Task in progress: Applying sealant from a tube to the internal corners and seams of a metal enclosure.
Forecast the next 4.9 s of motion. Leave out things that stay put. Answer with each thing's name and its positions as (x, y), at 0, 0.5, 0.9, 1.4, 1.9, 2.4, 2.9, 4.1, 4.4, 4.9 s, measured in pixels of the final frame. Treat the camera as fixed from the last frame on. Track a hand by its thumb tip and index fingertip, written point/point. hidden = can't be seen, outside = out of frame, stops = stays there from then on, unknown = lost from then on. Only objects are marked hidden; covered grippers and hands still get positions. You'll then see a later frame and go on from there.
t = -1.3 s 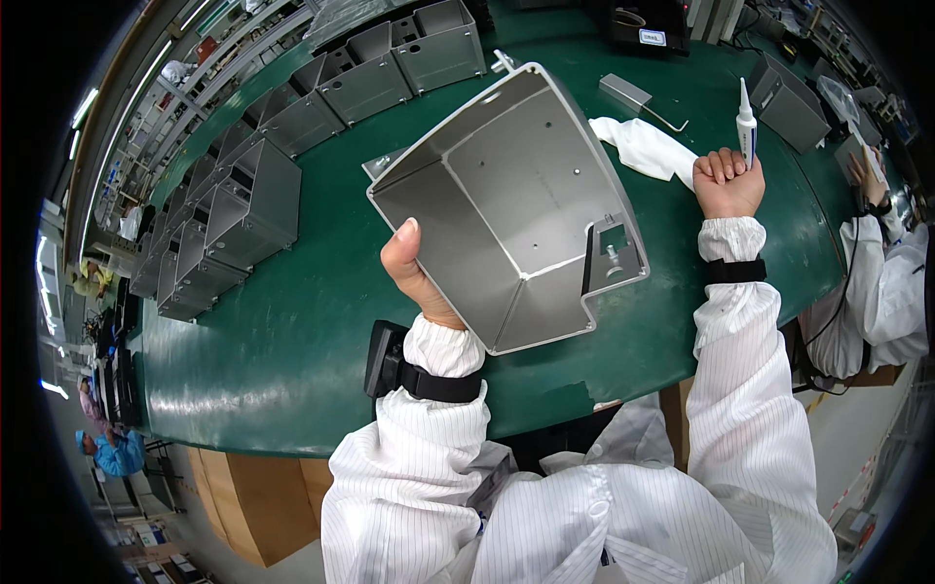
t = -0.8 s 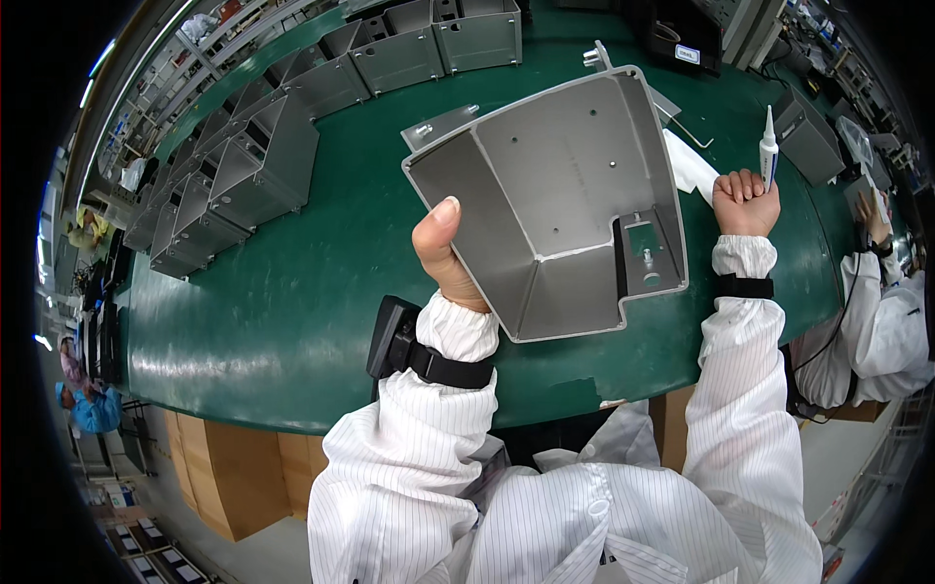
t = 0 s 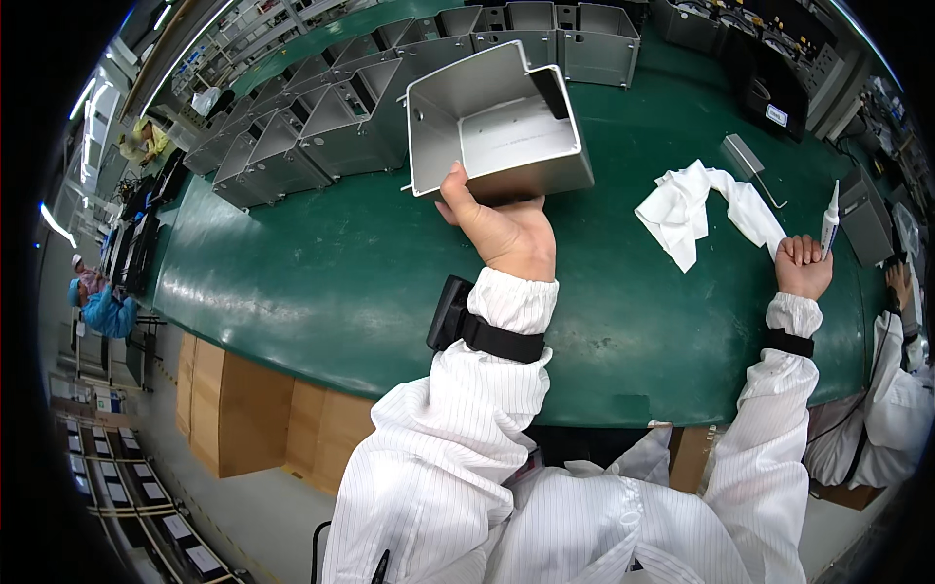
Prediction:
gray metal enclosure: (497, 128) (475, 131) (505, 107) (510, 83) (459, 89) (440, 97) (434, 103) (279, 133) stops
white sealant tube: (830, 225) (825, 224) (813, 221) (799, 215) (811, 223) (813, 221) (817, 219) (837, 249) (830, 244) (830, 253)
left hand: (449, 165)/(457, 160) (522, 145)/(486, 181) (571, 178)/(559, 142) (479, 124)/(471, 104) (473, 123)/(458, 105) (444, 131)/(398, 113) (436, 134)/(386, 123) (282, 168)/(253, 165) (271, 174)/(245, 168) (261, 183)/(236, 174)
right hand: (822, 239)/(816, 257) (819, 236)/(814, 258) (816, 234)/(806, 254) (810, 232)/(797, 255) (814, 231)/(804, 255) (815, 232)/(806, 257) (818, 233)/(810, 257) (838, 259)/(830, 283) (835, 255)/(828, 279) (836, 263)/(826, 286)

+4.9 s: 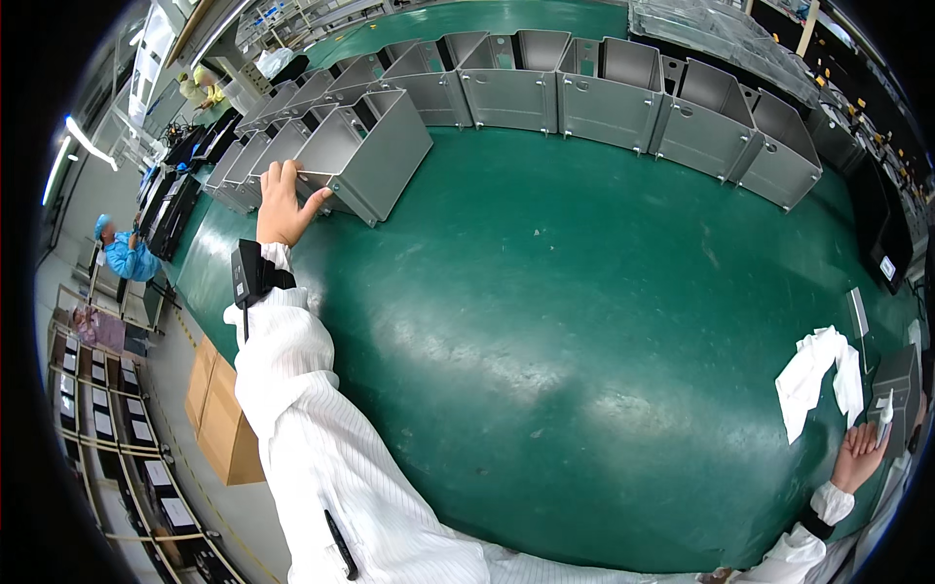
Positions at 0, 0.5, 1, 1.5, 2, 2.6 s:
gray metal enclosure: (365, 153) (395, 161) stops
white sealant tube: (885, 416) (872, 416) (856, 388) (818, 377) (828, 380) (874, 392)
left hand: (328, 191)/(298, 170) (299, 181)/(276, 149) (617, 232)/(612, 221) (765, 359)/(770, 342) (771, 355)/(770, 338) (786, 362)/(802, 315)
right hand: (886, 425)/(871, 446) (887, 419)/(863, 446) (879, 377)/(855, 375) (839, 362)/(821, 365) (849, 369)/(822, 360) (894, 395)/(874, 367)

